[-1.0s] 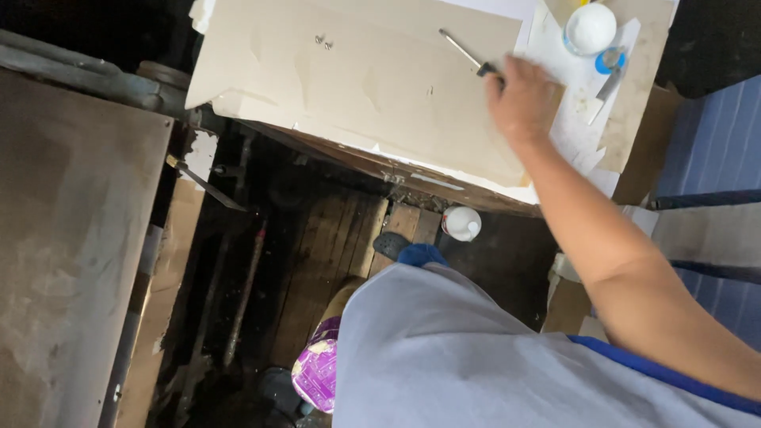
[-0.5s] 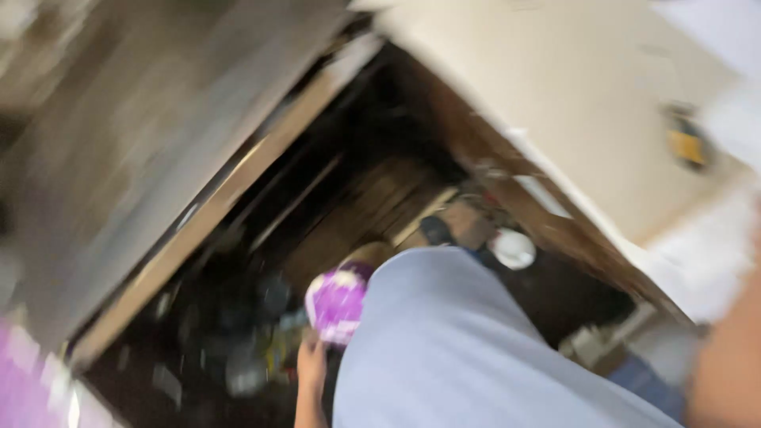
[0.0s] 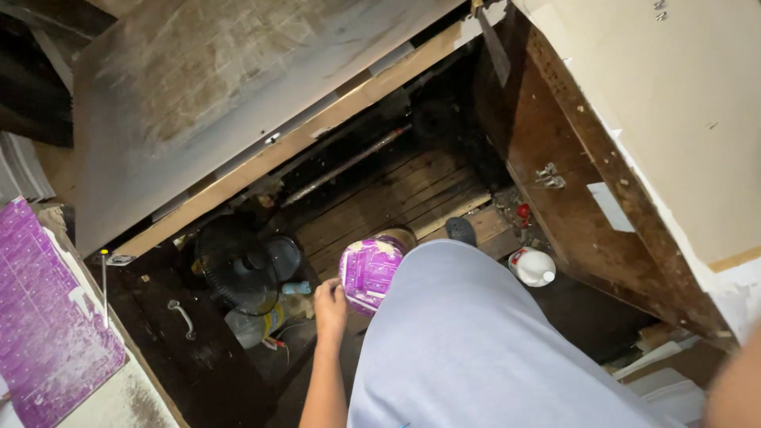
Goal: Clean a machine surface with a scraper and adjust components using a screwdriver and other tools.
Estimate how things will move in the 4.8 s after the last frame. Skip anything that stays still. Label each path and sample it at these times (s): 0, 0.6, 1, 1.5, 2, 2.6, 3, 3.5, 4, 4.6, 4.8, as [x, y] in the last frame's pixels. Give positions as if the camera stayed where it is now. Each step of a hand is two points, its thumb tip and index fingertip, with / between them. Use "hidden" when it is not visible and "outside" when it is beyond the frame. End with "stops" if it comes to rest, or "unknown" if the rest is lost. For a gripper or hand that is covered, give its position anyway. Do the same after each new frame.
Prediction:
flat metal scraper strip: hidden [432, 34] [405, 59] [364, 85] [338, 103] [310, 122] [309, 124] [278, 150] [239, 185] [203, 234] [273, 232]
left hand: [339, 287]/[337, 283] [309, 293]/[305, 289] [275, 241]/[260, 231] [241, 178]/[211, 163] [258, 179]/[229, 160] [257, 174]/[227, 164] [268, 144]/[251, 149] [259, 146]/[257, 152] [282, 150]/[286, 158] [301, 153]/[275, 137] [292, 144]/[275, 146]
right hand: [688, 134]/[697, 118] [437, 49]/[435, 60] [414, 65]/[408, 72] [368, 86]/[365, 96] [343, 105]/[341, 113] [312, 122]/[310, 131] [309, 123]/[308, 133] [283, 153]/[284, 163] [244, 189]/[245, 194] [216, 235]/[227, 240] [290, 226]/[283, 224]

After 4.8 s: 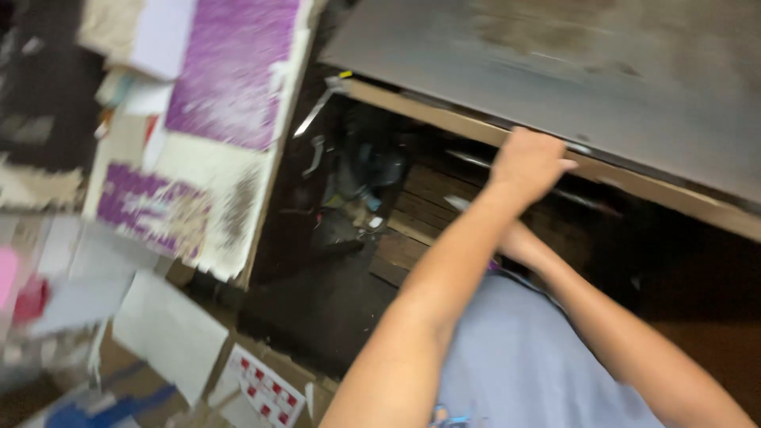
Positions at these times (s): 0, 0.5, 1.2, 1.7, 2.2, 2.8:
flat metal scraper strip: [459, 204] [680, 251] outside outside outside outside
white sheet with brown tape tabs: hidden hidden hidden [695, 181] [690, 187] [596, 246]
left hand: [574, 167]/[553, 148] [571, 148]/[556, 146] [583, 150]/[565, 148] [582, 149]/[564, 144] [567, 153]/[562, 152] [499, 263]/[514, 258]
right hand: [478, 218]/[472, 207] [697, 225]/[662, 220] outside outside outside outside

